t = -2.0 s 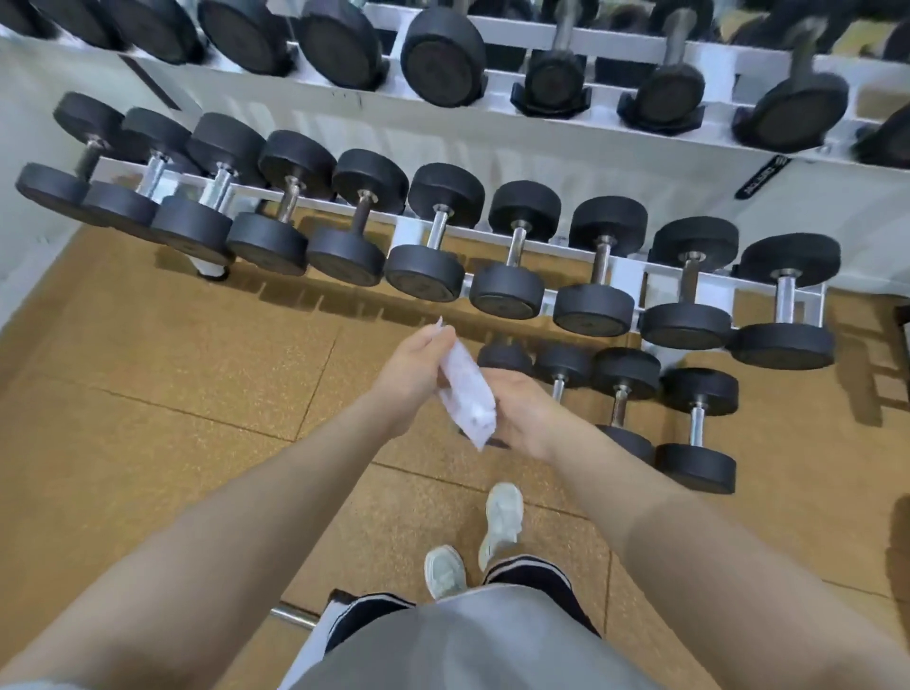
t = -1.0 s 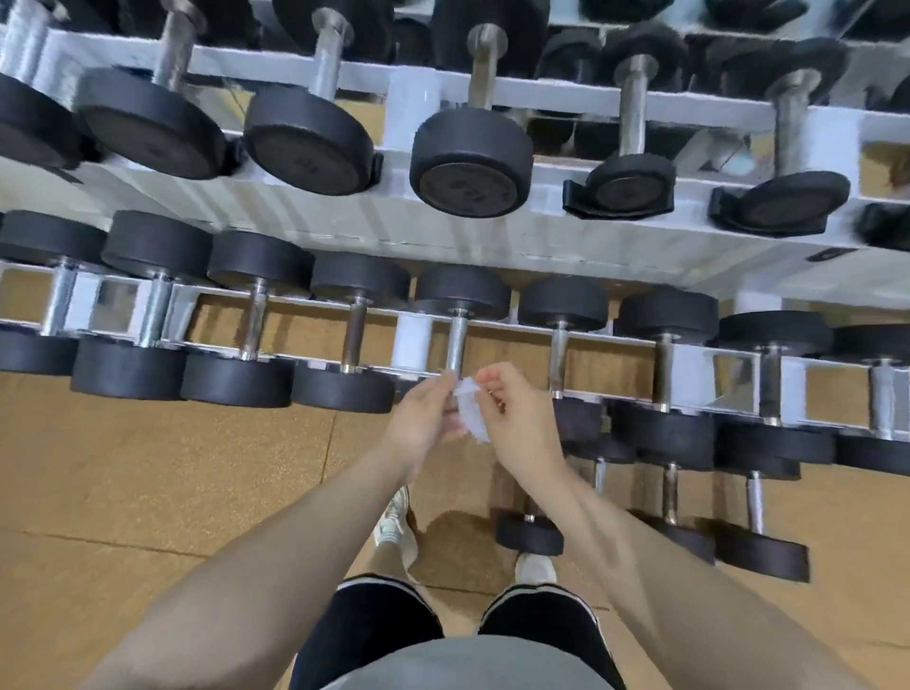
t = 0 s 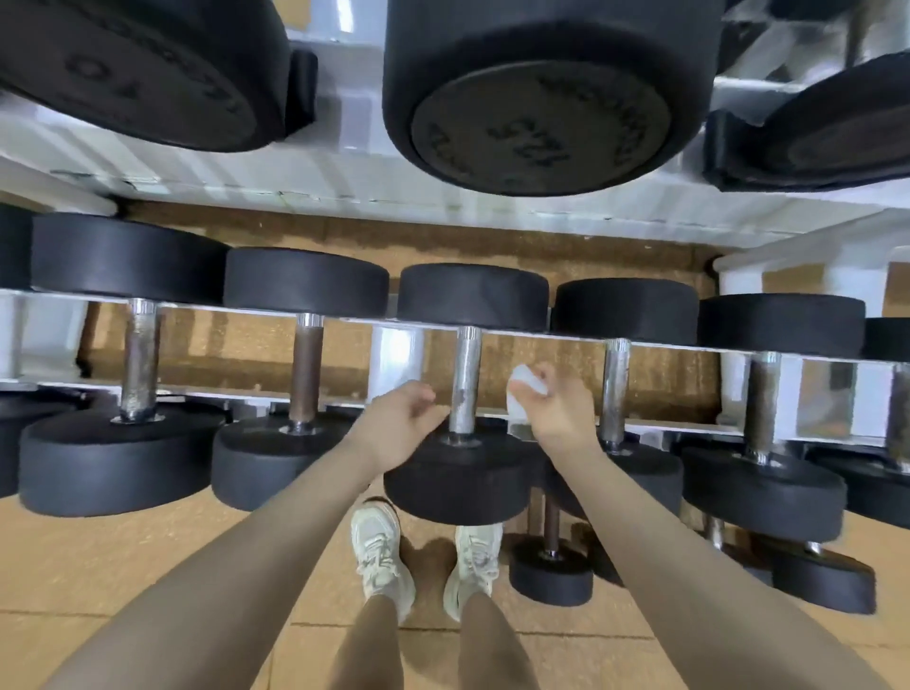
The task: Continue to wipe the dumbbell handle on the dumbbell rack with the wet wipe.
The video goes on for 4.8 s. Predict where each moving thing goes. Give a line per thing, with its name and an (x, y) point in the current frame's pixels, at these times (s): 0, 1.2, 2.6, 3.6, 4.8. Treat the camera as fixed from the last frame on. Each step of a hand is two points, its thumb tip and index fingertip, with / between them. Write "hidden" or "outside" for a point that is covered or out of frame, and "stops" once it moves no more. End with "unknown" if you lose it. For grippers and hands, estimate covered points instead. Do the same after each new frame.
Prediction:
white wet wipe: (523, 390) (483, 394) (467, 439) (456, 383) (453, 356)
left hand: (447, 402)/(436, 393) (430, 471)/(441, 448) stops
right hand: (517, 378)/(516, 377) (496, 400)/(489, 395) (483, 435)/(457, 437) (493, 391)/(442, 376) (492, 367)/(456, 343)

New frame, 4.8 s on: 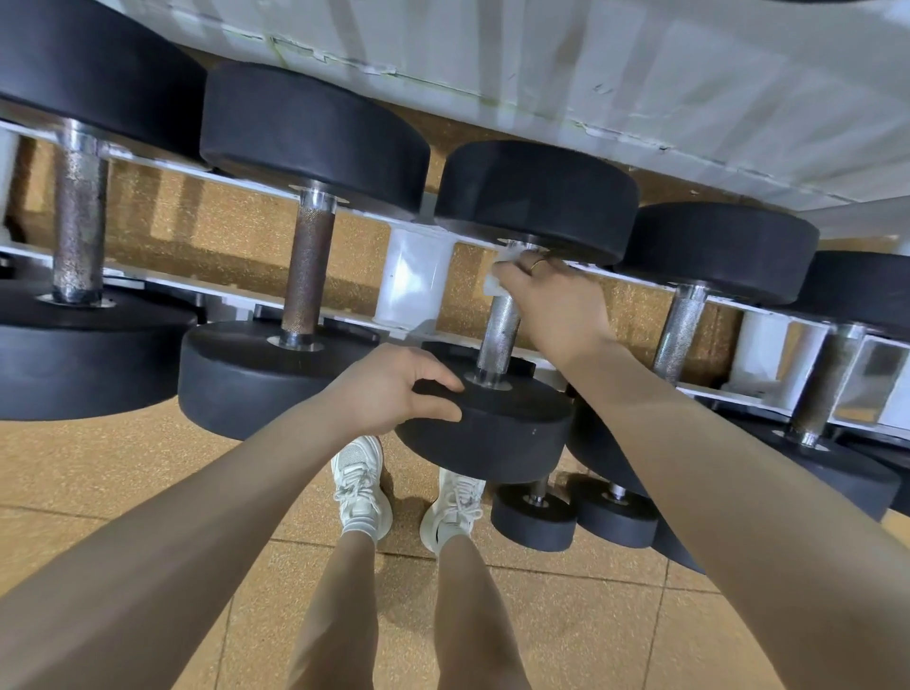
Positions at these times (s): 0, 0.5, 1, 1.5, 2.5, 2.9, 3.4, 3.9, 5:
white wet wipe: (498, 277) (502, 278) (516, 353) (530, 319) (542, 264) (523, 343) (517, 371) hidden (535, 283)
left hand: (463, 410)/(468, 382) (463, 409)/(468, 381) (462, 409)/(469, 381) (460, 410)/(469, 384) (461, 409)/(468, 383) (462, 410)/(469, 385) (462, 411)/(464, 384) (461, 407)/(438, 370) (461, 409)/(437, 373)
right hand: (545, 298)/(503, 261) (513, 283)/(499, 252) (538, 366)/(536, 364) (530, 313)/(530, 303) (530, 279)/(534, 263) (533, 352)/(516, 337) (527, 375)/(514, 380) (502, 311)/(483, 304) (533, 292)/(533, 280)

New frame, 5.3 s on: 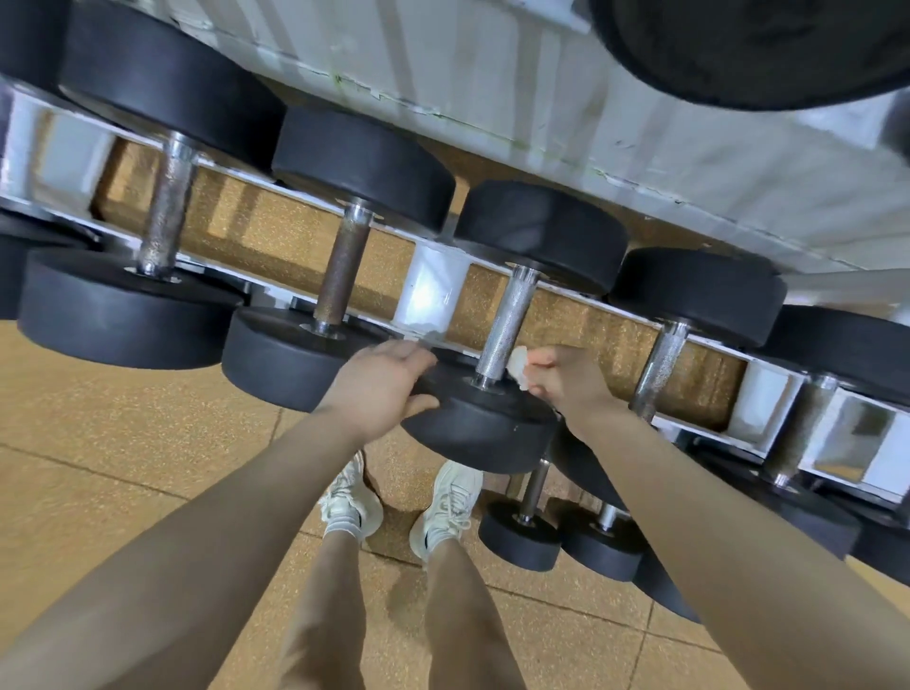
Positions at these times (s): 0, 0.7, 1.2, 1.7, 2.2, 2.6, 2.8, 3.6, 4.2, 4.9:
white wet wipe: (519, 366) (316, 328) (313, 216) (326, 321) (327, 277) (328, 241) (335, 253) (361, 294) (333, 269) (312, 237)
left hand: (439, 394)/(433, 354) (161, 349)/(193, 316) (238, 349)/(256, 322) (253, 359)/(244, 323) (252, 359)/(238, 324) (255, 356)/(238, 325) (256, 355)/(235, 324) (254, 358)/(240, 320) (256, 359)/(251, 321) (259, 357)/(255, 316)
right hand: (531, 379)/(518, 370) (333, 349)/(311, 350) (342, 230)/(325, 202) (325, 306)/(323, 305) (340, 326)/(337, 335) (332, 248)/(333, 246) (322, 325)/(319, 330) (373, 294)/(357, 292) (346, 257)/(336, 270) (316, 230)/(313, 230)

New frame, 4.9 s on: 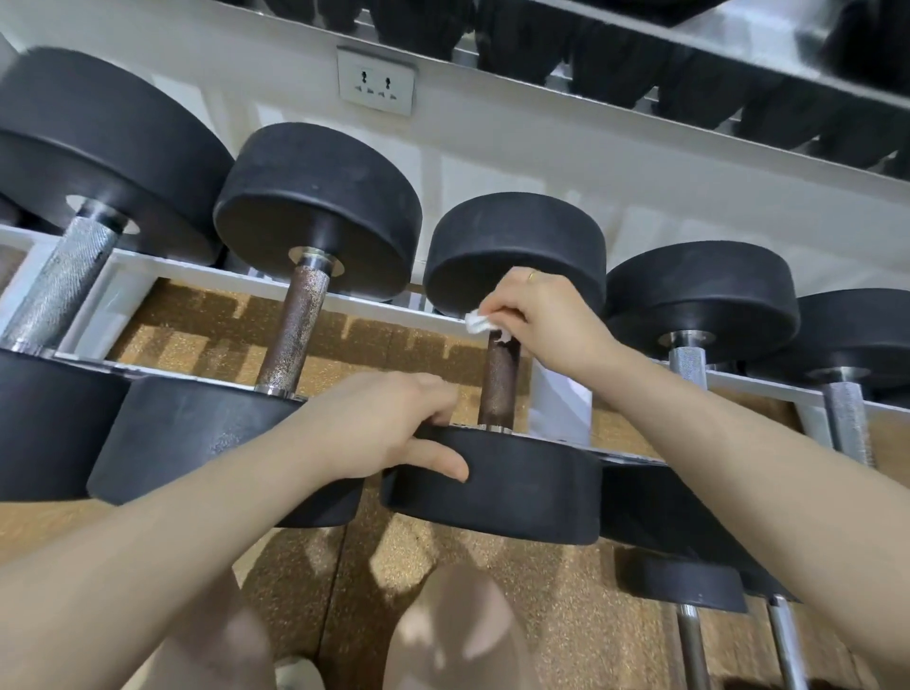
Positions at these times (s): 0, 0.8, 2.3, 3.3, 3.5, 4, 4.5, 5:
white wet wipe: (483, 324) (479, 342) (519, 411) (521, 317) (503, 355) (493, 313) (500, 397) (480, 340)
left hand: (471, 467)/(438, 422) (472, 465)/(435, 422) (472, 478)/(431, 424) (474, 478)/(438, 424) (477, 488)/(436, 426) (470, 473)/(440, 426) (468, 475)/(434, 426) (461, 459)/(441, 414)
right hand: (492, 314)/(483, 318) (500, 335)/(479, 341) (525, 433)/(523, 428) (535, 304)/(518, 308) (517, 349)/(504, 356) (512, 331)/(489, 312) (499, 389)/(490, 393) (481, 336)/(454, 330)

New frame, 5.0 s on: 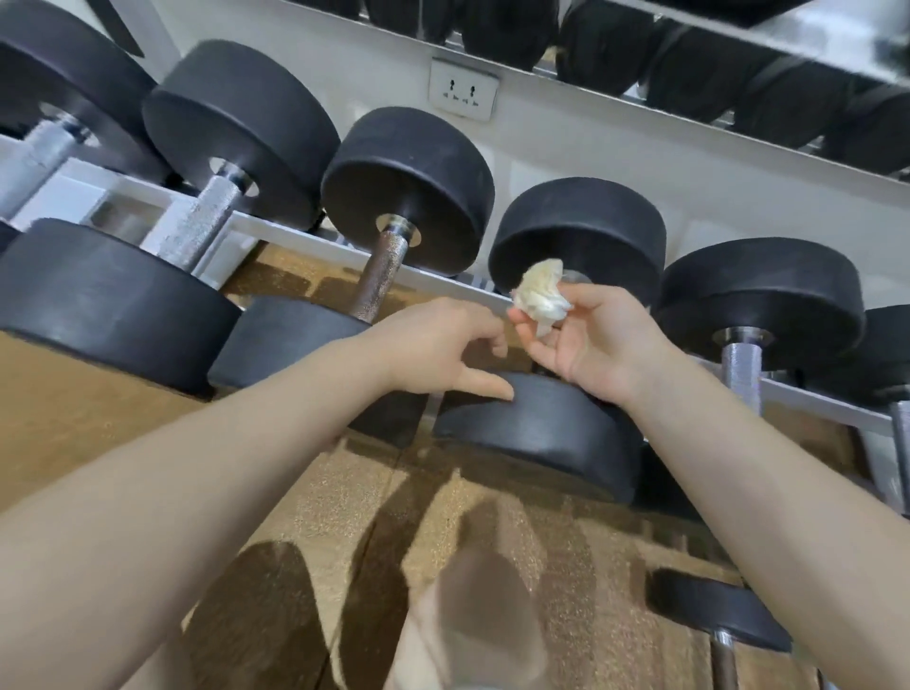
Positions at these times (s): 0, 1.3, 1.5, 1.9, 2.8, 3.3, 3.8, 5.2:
white wet wipe: (542, 294) (371, 265) (374, 269) (368, 213) (389, 260) (405, 246) (415, 281) (403, 262)
left hand: (515, 392)/(499, 359) (260, 326)/(299, 311) (257, 326)/(297, 310) (261, 327)/(297, 308) (258, 326)/(293, 303) (260, 324)/(306, 306) (268, 319)/(306, 301) (255, 314)/(300, 300)
right hand: (543, 291)/(519, 283) (374, 266)/(378, 251) (383, 266)/(378, 267) (377, 214)/(374, 220) (396, 267)/(390, 270) (417, 241)/(406, 244) (418, 287)/(410, 275) (407, 261)/(402, 271)

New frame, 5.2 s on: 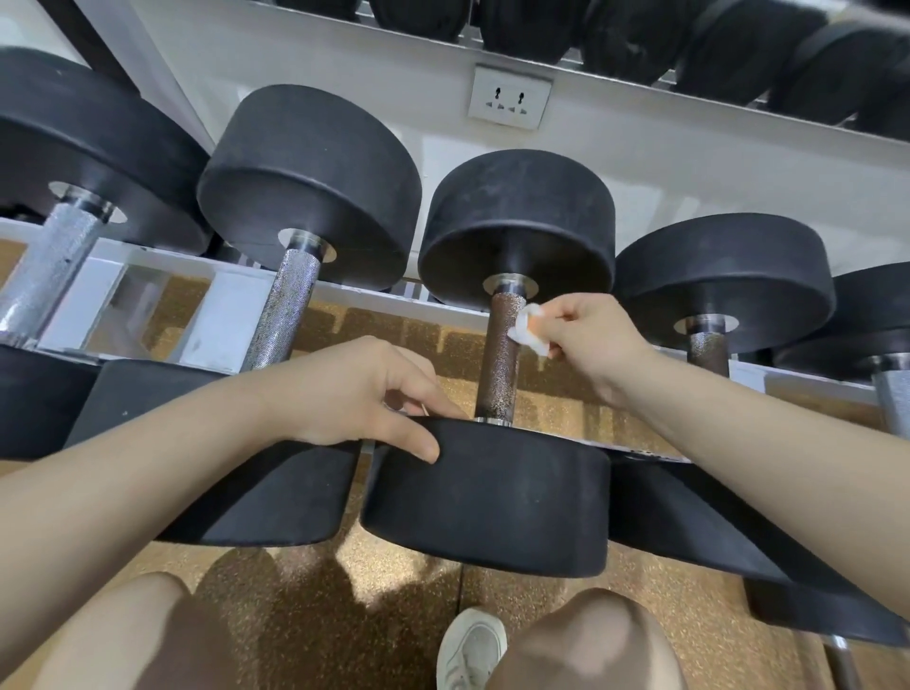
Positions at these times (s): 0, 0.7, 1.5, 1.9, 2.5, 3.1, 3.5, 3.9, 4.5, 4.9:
white wet wipe: (529, 329) (476, 321) (472, 367) (574, 320) (528, 337) (536, 309) (531, 406) (514, 382) (348, 358) (278, 303)
left hand: (445, 461)/(484, 427) (452, 466)/(485, 423) (446, 466)/(483, 423) (444, 454)/(478, 427) (456, 461)/(494, 413) (450, 461)/(491, 415) (442, 451)/(479, 428) (441, 453)/(471, 424) (202, 414)/(252, 354) (139, 367)/(169, 351)
right hand: (535, 327)/(528, 338) (482, 302)/(460, 311) (474, 358)/(464, 371) (592, 331)/(567, 335) (509, 327)/(485, 320) (537, 319)/(517, 305) (544, 405)/(531, 418) (528, 393)/(523, 414) (352, 347)/(324, 356) (271, 289)/(270, 312)

